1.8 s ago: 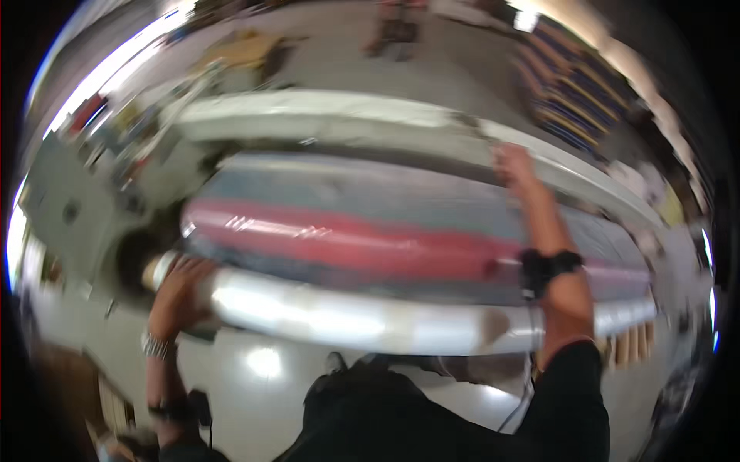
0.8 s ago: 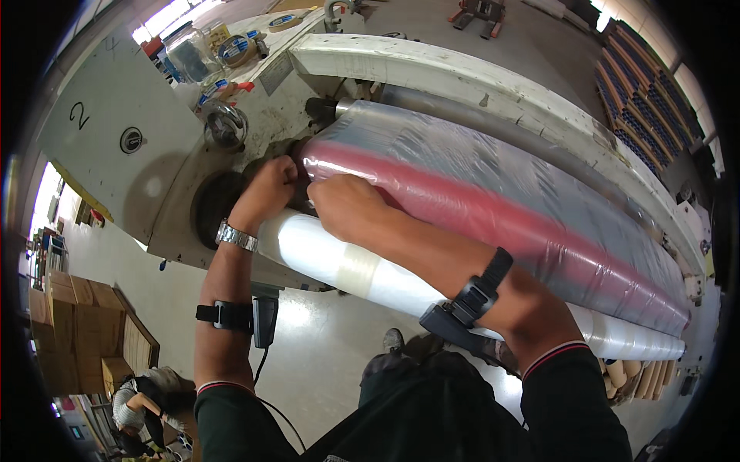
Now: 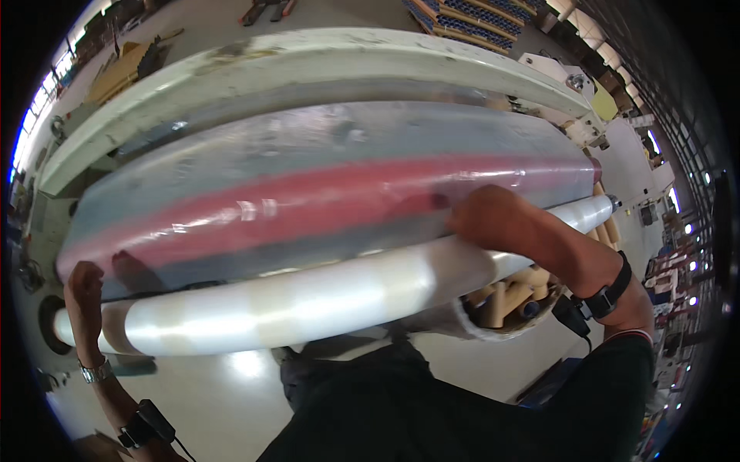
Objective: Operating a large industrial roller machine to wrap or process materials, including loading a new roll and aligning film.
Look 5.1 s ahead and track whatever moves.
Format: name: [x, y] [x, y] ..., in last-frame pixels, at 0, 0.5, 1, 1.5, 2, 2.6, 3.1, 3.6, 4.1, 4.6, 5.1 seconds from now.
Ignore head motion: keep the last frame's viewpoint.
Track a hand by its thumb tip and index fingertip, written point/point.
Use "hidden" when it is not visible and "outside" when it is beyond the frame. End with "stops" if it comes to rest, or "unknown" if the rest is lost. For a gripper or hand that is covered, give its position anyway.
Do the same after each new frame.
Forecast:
white film roll: [347, 295] [347, 295] [347, 295] [347, 295] [404, 267] [510, 219] [554, 215] [553, 223] [545, 223] stops
clear plastic film sheet: [335, 179] [459, 165] [344, 162] [210, 192] [391, 143] [391, 143] [473, 135] [449, 124] [492, 134] [487, 128] [482, 131]
left hand: [94, 279]/[96, 277] [203, 265]/[195, 258] [226, 273]/[225, 267] [185, 281]/[181, 281] [117, 351]/[121, 307] [432, 286]/[450, 233] [515, 196]/[514, 162] [504, 196]/[504, 168] [509, 194]/[508, 177] [513, 191]/[513, 177] [487, 203]/[486, 192]
right hand: [461, 223]/[461, 223] [600, 193]/[600, 194] [498, 106]/[486, 103] [326, 99]/[321, 86] [450, 284]/[448, 226] [550, 245]/[557, 206] [587, 225]/[591, 197] [590, 226]/[596, 196] [580, 174]/[580, 152] [576, 167]/[574, 151] [594, 188]/[596, 168]

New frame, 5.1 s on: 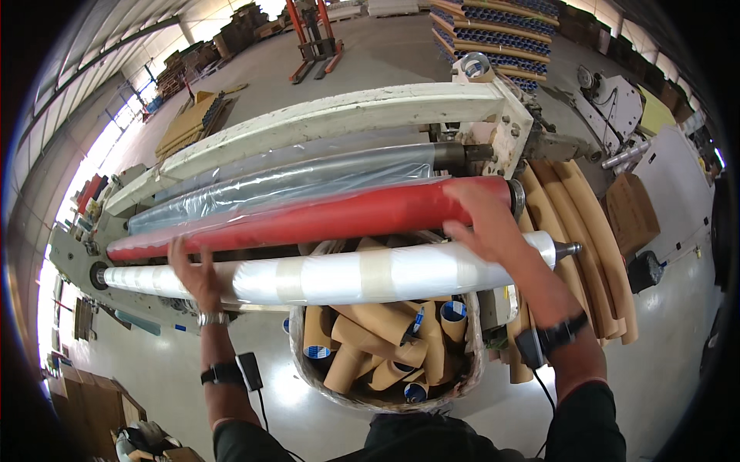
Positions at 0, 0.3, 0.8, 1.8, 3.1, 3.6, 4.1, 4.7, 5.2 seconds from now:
white film roll: [303, 281] [345, 277] [528, 244] [627, 234] hidden hidden hidden hidden hidden
left hand: [204, 251]/[185, 243] [171, 289]/[179, 281] [394, 275]/[402, 262] [549, 258]/[535, 239] unknown
right hand: [448, 229]/[447, 192] [465, 296]/[453, 244] [492, 270]/[490, 237] [670, 229]/[661, 225] unknown

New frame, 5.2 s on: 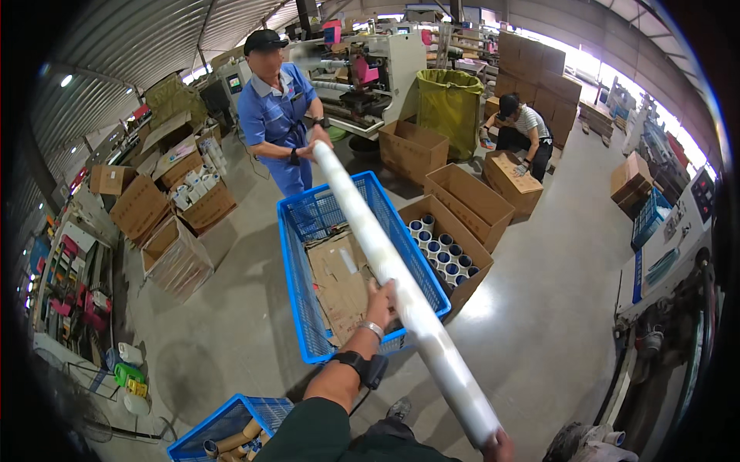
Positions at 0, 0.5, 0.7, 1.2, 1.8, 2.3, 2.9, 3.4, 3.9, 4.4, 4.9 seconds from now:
white film roll: [393, 277] [395, 172] [395, 172] [395, 172] [395, 172] [395, 172] [395, 172] hidden hidden hidden hidden
left hand: [391, 283]/[381, 283] [408, 402]/[405, 401] [429, 415]/[426, 413] outside unknown
right hand: [494, 432]/[490, 431] [508, 461]/[514, 452] outside unknown

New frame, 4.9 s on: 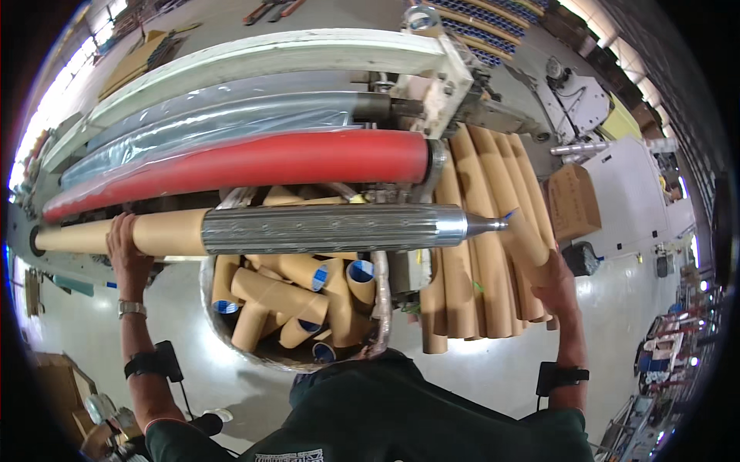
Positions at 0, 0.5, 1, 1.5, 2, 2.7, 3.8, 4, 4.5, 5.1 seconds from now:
long cardboard core: [121, 236] [120, 235] [157, 219] [151, 232] stops
short cardboard core: [528, 245] [487, 236] [365, 211] [333, 198] [381, 235] stops
clear plastic film sheet: [202, 129] [202, 129] [202, 129] [202, 129] [202, 129] [153, 149] [138, 166] [146, 169] [149, 171] [176, 173]
left hand: [145, 243]/[133, 214] [145, 241]/[134, 216] [156, 244]/[139, 212] [141, 362]/[126, 347] [90, 321]/[83, 312] [69, 296]/[65, 287] [51, 281]/[50, 274] [43, 243]/[40, 229] [57, 219]/[55, 211] [55, 217]/[52, 210]
right hand: [536, 284]/[547, 250] [527, 255]/[523, 218] [304, 253]/[277, 200] [159, 250]/[140, 208] [65, 194]/[70, 174] [70, 197]/[80, 180] [64, 214]/[68, 192] [67, 216]/[71, 191] [114, 174]/[117, 156] [215, 196]/[233, 192]

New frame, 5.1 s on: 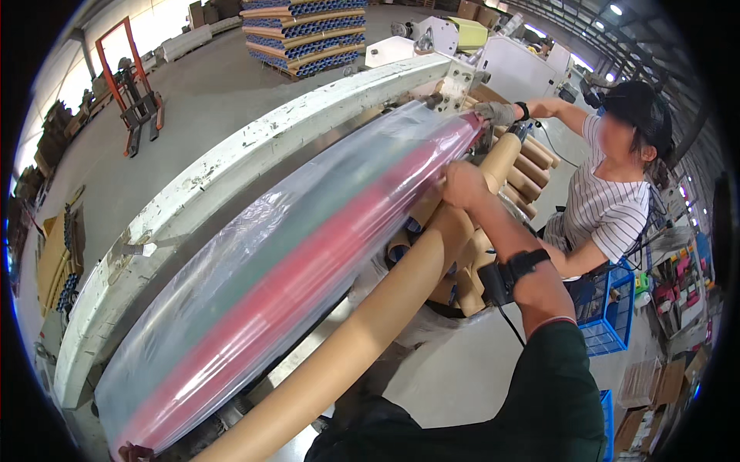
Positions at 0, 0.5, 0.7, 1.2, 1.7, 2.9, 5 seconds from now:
clear plastic film sheet: [283, 260] [259, 293] [227, 311] [213, 321] [173, 342] [191, 333] [187, 350]
left hand: [146, 455]/[135, 450] [153, 461]/[135, 446] outside/[138, 454] outside/[146, 461] outside unknown
right hand: [440, 186]/[446, 176] [450, 206]/[456, 193] [343, 285]/[339, 265] [157, 420]/[154, 389] [169, 406]/[153, 379] [162, 417]/[154, 381] [159, 430]/[156, 393]

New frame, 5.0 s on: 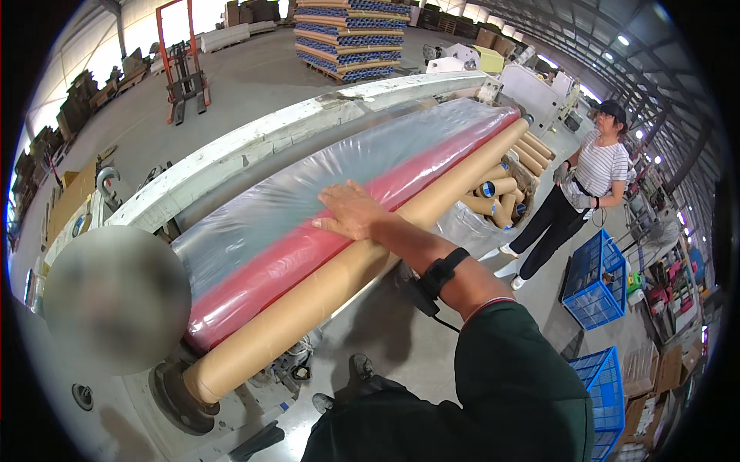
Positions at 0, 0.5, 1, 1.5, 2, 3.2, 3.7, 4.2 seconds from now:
right hand: [318, 224]/[323, 195] [334, 241]/[335, 203] [400, 272]/[414, 242] [371, 298]/[360, 295] [362, 336]/[344, 322] [370, 404]/[370, 395] [368, 399]/[367, 389] [382, 394]/[383, 388]

